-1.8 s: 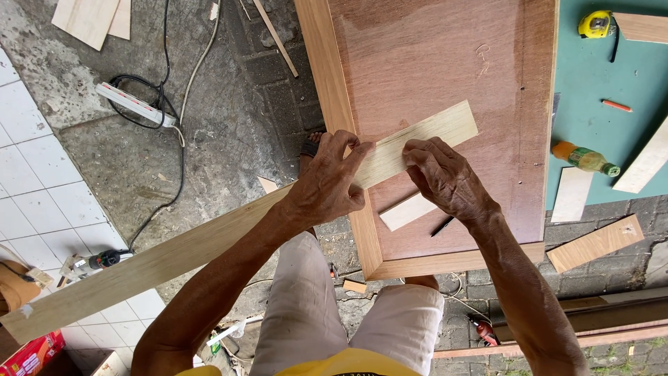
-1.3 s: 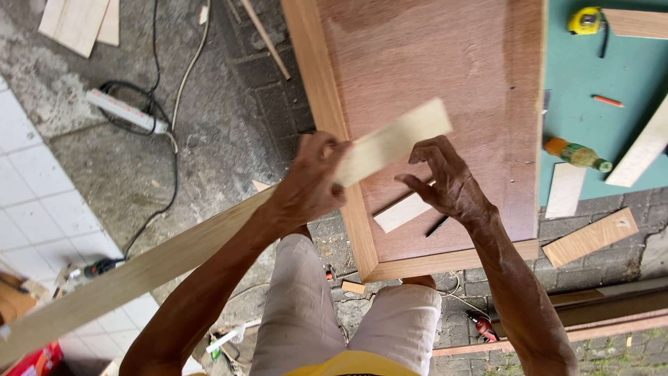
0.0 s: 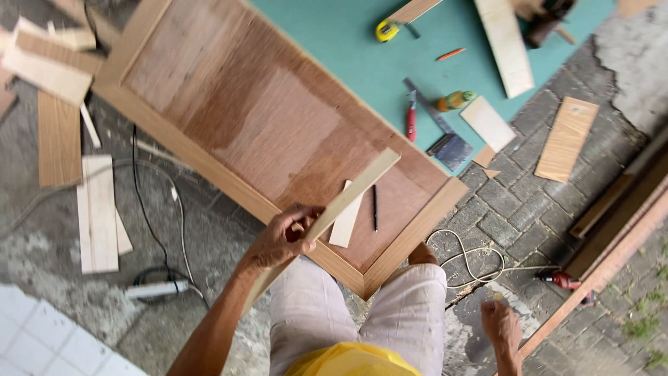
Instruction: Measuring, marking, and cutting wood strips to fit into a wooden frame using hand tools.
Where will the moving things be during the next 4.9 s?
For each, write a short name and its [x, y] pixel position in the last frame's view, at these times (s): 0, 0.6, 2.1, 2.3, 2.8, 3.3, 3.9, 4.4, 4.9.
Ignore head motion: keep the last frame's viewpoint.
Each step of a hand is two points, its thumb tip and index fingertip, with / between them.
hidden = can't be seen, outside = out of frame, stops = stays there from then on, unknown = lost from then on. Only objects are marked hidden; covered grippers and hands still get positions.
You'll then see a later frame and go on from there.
long wood veneer strip: [311, 234] [343, 326] [274, 329] [265, 290] [367, 158] [374, 179] [354, 143] [323, 84] [312, 64]
left hand: [313, 244]/[324, 210] [329, 336]/[357, 294] [392, 296]/[417, 269] [399, 276]/[404, 252] [179, 231]/[184, 187] [271, 135]/[275, 137] [274, 92]/[264, 90] [236, 29]/[230, 27] [225, 4]/[217, 5]
right hand: [483, 304]/[492, 297] [473, 265]/[471, 262] [421, 307]/[433, 270] [436, 266]/[439, 242] [478, 289]/[506, 290] [483, 302]/[532, 277] [441, 229]/[461, 199] [383, 162]/[400, 131] [379, 134]/[390, 107]

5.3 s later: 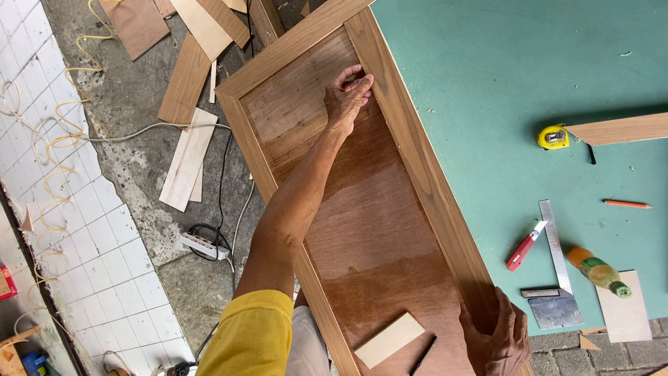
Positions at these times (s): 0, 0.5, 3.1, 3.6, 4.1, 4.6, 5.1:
long wood veneer strip: [430, 183] [427, 173] [418, 170] [426, 183] [425, 182] [425, 180] [439, 192]
right hand: [466, 303]/[497, 289] [466, 299]/[496, 286] [462, 294]/[491, 281] [458, 288]/[486, 275] [454, 284]/[483, 270] [453, 279]/[483, 266] [455, 284]/[487, 267]

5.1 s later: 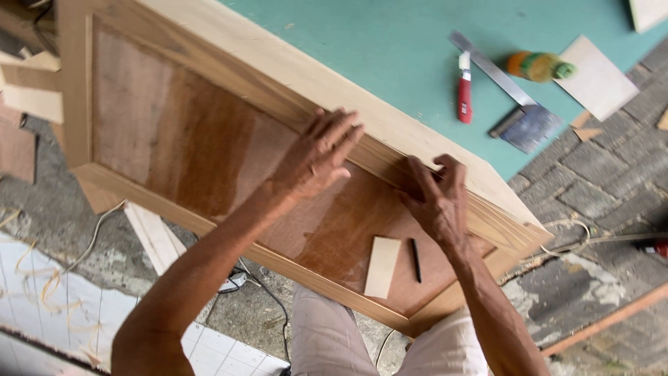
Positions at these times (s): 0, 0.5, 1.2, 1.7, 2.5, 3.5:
long wood veneer strip: [318, 120] [336, 126] [352, 132] [348, 131] [343, 127] [323, 131]
left hand: [340, 171]/[361, 126] [374, 174]/[396, 149] [372, 170]/[393, 145] [371, 167]/[392, 144] [371, 168]/[390, 145] [370, 165]/[359, 135]
right hand: [401, 193]/[413, 158] [451, 219]/[478, 199] [525, 232]/[526, 238] [517, 229]/[519, 236] [523, 229]/[532, 219] [443, 190]/[456, 164]

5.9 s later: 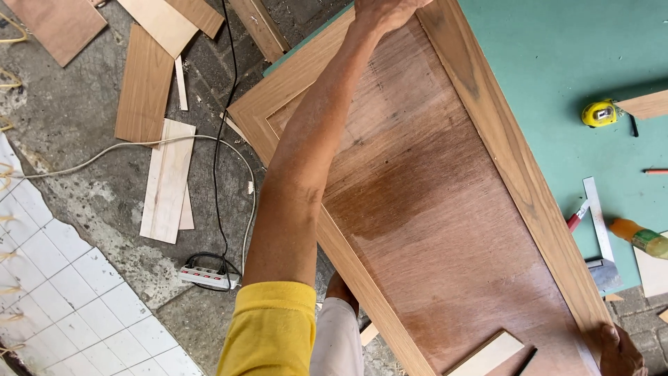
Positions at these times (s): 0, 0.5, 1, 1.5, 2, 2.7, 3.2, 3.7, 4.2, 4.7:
long wood veneer strip: [511, 157] [498, 161] [500, 159] [517, 162] stops
small pale wood block: [484, 356] [484, 356] [484, 356] [484, 356] [484, 356] [484, 356] [492, 352] outside outside outside

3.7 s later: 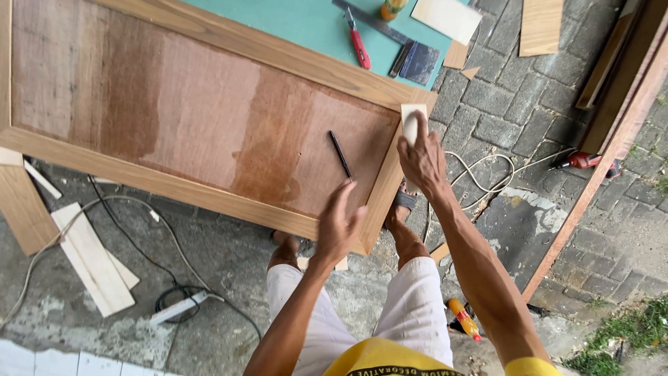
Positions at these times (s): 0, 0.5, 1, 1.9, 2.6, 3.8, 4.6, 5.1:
small pale wood block: [414, 136] [406, 131] [406, 138] [420, 137] [435, 109] outside [304, 50] [440, 99]
left hand: [351, 206]/[344, 184] [265, 198]/[252, 173] [273, 208]/[263, 187] [366, 229]/[360, 214] [345, 203]/[340, 192] [217, 125]/[145, 87] [209, 117]/[146, 83] [230, 130]/[194, 83]
right hand: [403, 139]/[418, 115] [391, 122]/[407, 104] [395, 129]/[408, 112] [406, 124]/[423, 104] [415, 118]/[433, 92] outside [283, 68]/[306, 42] [409, 109]/[437, 84]

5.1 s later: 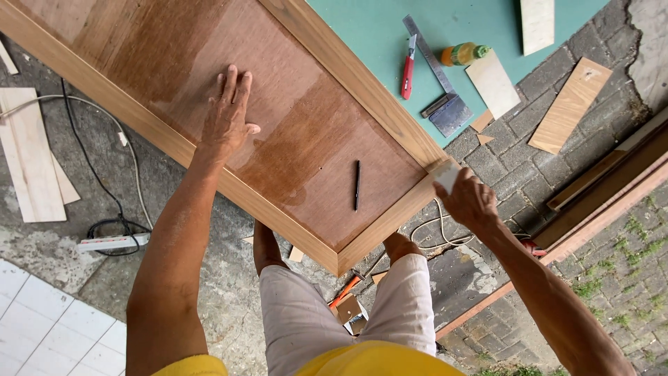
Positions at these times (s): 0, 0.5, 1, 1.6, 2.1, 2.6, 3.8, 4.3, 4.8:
small pale wood block: [457, 186] [313, 24] outside [342, 68] [422, 193] [319, 272] outside outside outside
left hand: [259, 128]/[246, 71] [249, 127]/[246, 70] [226, 107]/[227, 60] [254, 127]/[242, 66] [247, 133]/[237, 69] [251, 117]/[256, 83] outside outside outside
right hand: [430, 183]/[460, 171] [283, 25]/outside outside [321, 70]/[351, 34] [397, 167]/[435, 173] [312, 242]/[321, 268] outside outside outside

